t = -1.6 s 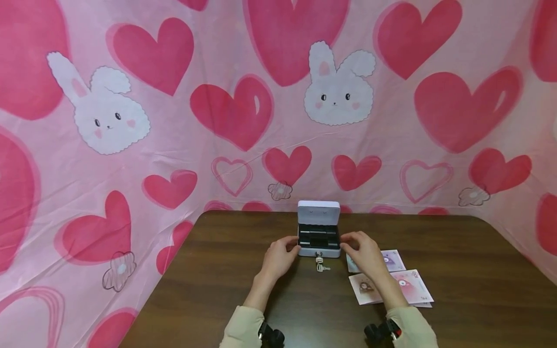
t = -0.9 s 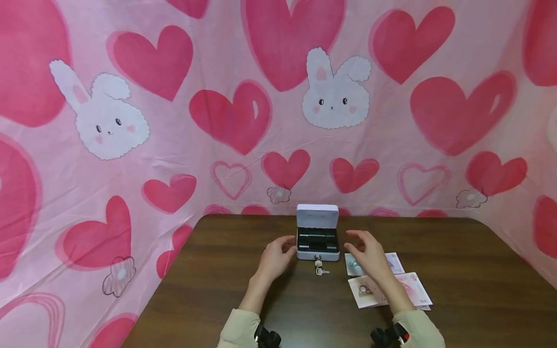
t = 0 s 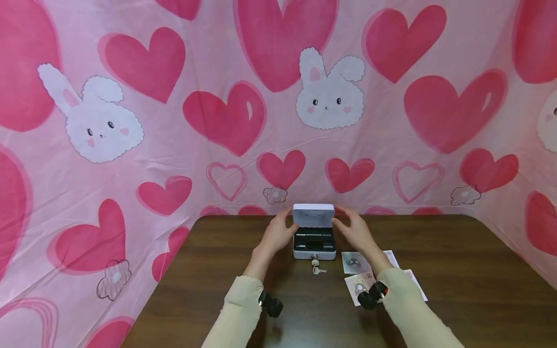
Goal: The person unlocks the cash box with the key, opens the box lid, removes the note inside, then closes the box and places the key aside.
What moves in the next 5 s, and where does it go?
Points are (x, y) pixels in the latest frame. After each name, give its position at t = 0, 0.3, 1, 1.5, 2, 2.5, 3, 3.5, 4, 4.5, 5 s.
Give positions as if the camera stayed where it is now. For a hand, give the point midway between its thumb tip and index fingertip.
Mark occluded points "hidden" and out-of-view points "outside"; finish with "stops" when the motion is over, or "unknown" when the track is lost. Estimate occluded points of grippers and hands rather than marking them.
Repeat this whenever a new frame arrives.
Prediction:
left hand: (297, 216) (297, 218) (295, 234) (295, 244) (295, 246) (294, 248) (294, 247) (299, 248) stops
right hand: (335, 215) (334, 217) (335, 230) (336, 240) (337, 244) (338, 245) (341, 245) (326, 252) (318, 263) stops

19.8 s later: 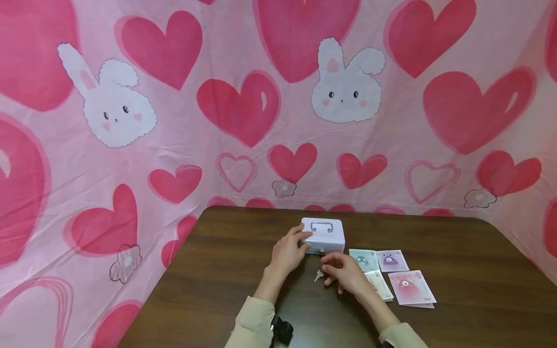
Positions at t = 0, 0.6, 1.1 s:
small silver keys on a ring: (319, 273) (320, 289) (318, 292)
right hand: (322, 268) (324, 285) (327, 290)

